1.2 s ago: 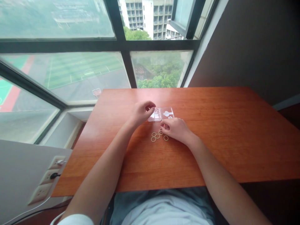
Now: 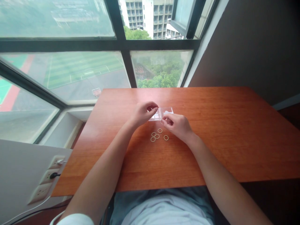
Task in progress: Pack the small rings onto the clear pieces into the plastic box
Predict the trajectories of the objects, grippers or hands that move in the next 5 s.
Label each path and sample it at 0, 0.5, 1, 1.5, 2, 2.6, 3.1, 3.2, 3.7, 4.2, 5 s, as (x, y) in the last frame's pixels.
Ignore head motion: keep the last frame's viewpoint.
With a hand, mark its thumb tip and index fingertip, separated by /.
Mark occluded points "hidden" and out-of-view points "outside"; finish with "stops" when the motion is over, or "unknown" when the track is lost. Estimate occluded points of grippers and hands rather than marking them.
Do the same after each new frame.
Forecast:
small white ring: (163, 120) (166, 116) (160, 109) (155, 108) hidden hidden hidden hidden hidden hidden hidden
small white ring: hidden hidden hidden hidden hidden (167, 127) (162, 128) (162, 128) (164, 118) (165, 115) (165, 115)
left hand: (158, 109)/(158, 110) (168, 117)/(167, 120) (162, 109)/(160, 111) (154, 107)/(155, 106) (153, 107)/(154, 107) (153, 107)/(155, 107) (154, 108)/(156, 109) (155, 108)/(156, 109) (156, 109)/(158, 109) (164, 116)/(165, 116) (163, 117)/(166, 118)
right hand: (164, 121)/(163, 121) (167, 116)/(167, 117) (168, 116)/(167, 116) (165, 120)/(163, 120) (172, 119)/(169, 118) (170, 126)/(167, 124) (164, 129)/(163, 130) (164, 129)/(163, 130) (165, 120)/(163, 121) (167, 117)/(166, 116) (167, 117)/(166, 116)

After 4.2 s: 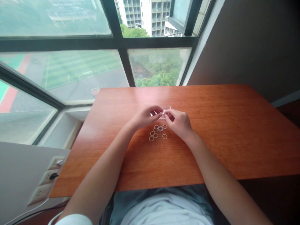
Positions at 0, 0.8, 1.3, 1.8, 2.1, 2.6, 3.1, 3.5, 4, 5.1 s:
small white ring: (163, 114) (163, 114) (160, 113) (154, 109) (151, 110) hidden hidden hidden hidden hidden
small white ring: hidden hidden hidden hidden hidden hidden hidden (159, 127) (160, 123) (161, 118)
left hand: (163, 115)/(164, 115) (161, 116)/(164, 116) (158, 114)/(160, 115) (153, 109)/(153, 109) (148, 111)/(149, 112) (150, 109)/(148, 111) (147, 113)/(151, 114) (147, 111)/(151, 111) (148, 109)/(151, 109) (150, 113)/(154, 113)
right hand: (166, 116)/(164, 115) (165, 116)/(164, 115) (165, 116)/(164, 115) (165, 117)/(164, 117) (165, 117)/(164, 117) (165, 119)/(163, 119) (164, 120)/(163, 120) (162, 128)/(160, 126) (163, 124)/(161, 125) (164, 119)/(162, 118)

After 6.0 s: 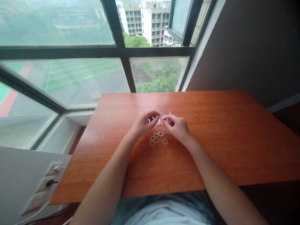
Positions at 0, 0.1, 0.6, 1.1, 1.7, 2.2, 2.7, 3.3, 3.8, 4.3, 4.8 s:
small white ring: (162, 119) (163, 119) (151, 113) (151, 114) hidden hidden hidden hidden hidden hidden hidden
small white ring: (161, 134) (161, 134) (161, 134) (161, 134) (161, 133) (162, 122) (162, 119) (157, 118) (150, 114) (150, 115) hidden
left hand: (158, 118)/(161, 118) (161, 120)/(163, 120) (148, 115)/(150, 115) (147, 117)/(149, 116) (146, 116)/(148, 115) (148, 116)/(149, 116) (159, 120)/(160, 121) (156, 120)/(157, 121) (148, 115)/(148, 115) stops
right hand: (164, 122)/(163, 121) (165, 121)/(164, 120) (166, 119)/(165, 119) (164, 124)/(163, 124) (163, 133)/(162, 135) (163, 124)/(163, 124) (164, 122)/(164, 122) (165, 122)/(164, 122) (164, 123)/(163, 123) (164, 123)/(163, 123) (160, 132)/(158, 130)

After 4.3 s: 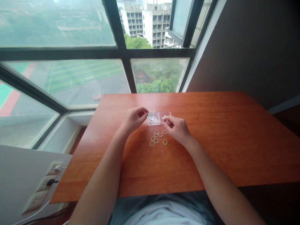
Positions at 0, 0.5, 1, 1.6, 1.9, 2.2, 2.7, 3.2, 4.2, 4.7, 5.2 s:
small white ring: (157, 133) (157, 133) (158, 133) (160, 125) (161, 122) (160, 121) (151, 113) (150, 115) hidden hidden hidden
small white ring: (165, 132) (165, 132) (165, 132) (165, 132) (165, 132) (165, 132) (165, 132) (165, 132) (165, 132) (162, 125) (164, 119)
left hand: (147, 115)/(148, 115) (148, 115)/(149, 115) (149, 116)/(150, 116) (152, 117)/(153, 118) (162, 122)/(162, 125) (160, 122)/(161, 124) (148, 115)/(149, 116) (147, 115)/(148, 115) (148, 115)/(150, 116) (149, 116)/(150, 116) (155, 118)/(155, 120)
right hand: (164, 123)/(163, 123) (160, 132)/(158, 131) (160, 134)/(159, 135) (163, 125)/(161, 125) (163, 125)/(161, 124) (163, 124)/(161, 123) (163, 124)/(162, 124) (164, 126)/(162, 125) (166, 131)/(165, 131) (165, 126)/(164, 126) (166, 122)/(165, 122)

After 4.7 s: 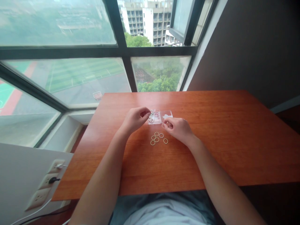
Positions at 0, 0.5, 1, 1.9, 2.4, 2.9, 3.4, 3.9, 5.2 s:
small white ring: (163, 124) (165, 118) (164, 120) (151, 113) (151, 115) hidden hidden hidden hidden
small pale ring: (161, 135) (161, 135) (161, 135) (161, 135) (161, 135) (161, 135) (161, 135) (161, 140) (161, 126)
left hand: (149, 115)/(151, 115) (155, 117)/(155, 118) (164, 122)/(164, 124) (149, 114)/(150, 115) (149, 114)/(150, 114) (149, 115)/(150, 115) (149, 115)/(150, 115) (149, 115)/(150, 115) (154, 117)/(155, 119)
right hand: (165, 125)/(165, 125) (167, 121)/(166, 121) (167, 122)/(165, 121) (166, 122)/(164, 121) (166, 122)/(164, 122) (164, 132)/(163, 134) (163, 134)/(163, 135) (163, 135)/(161, 136) (163, 126)/(162, 126)

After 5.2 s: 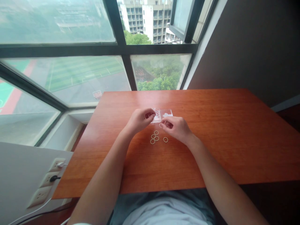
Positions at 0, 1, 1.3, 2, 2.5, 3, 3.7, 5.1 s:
small yellow ring: (157, 138) (157, 138) (157, 138) (157, 138) (157, 138) (158, 136) (158, 136) (171, 177)
small pale ring: (160, 124) (164, 119) (161, 116) (152, 112) (152, 113) hidden hidden hidden
left hand: (154, 116)/(155, 117) (165, 120)/(165, 122) (161, 119)/(161, 119) (151, 113)/(150, 114) (150, 113)/(150, 114) stops
right hand: (162, 125)/(162, 125) (166, 120)/(165, 119) (166, 120)/(164, 119) (165, 123)/(164, 123) (159, 135)/(155, 131) (159, 135)/(159, 137) (160, 134)/(157, 135) (163, 131)/(163, 132)

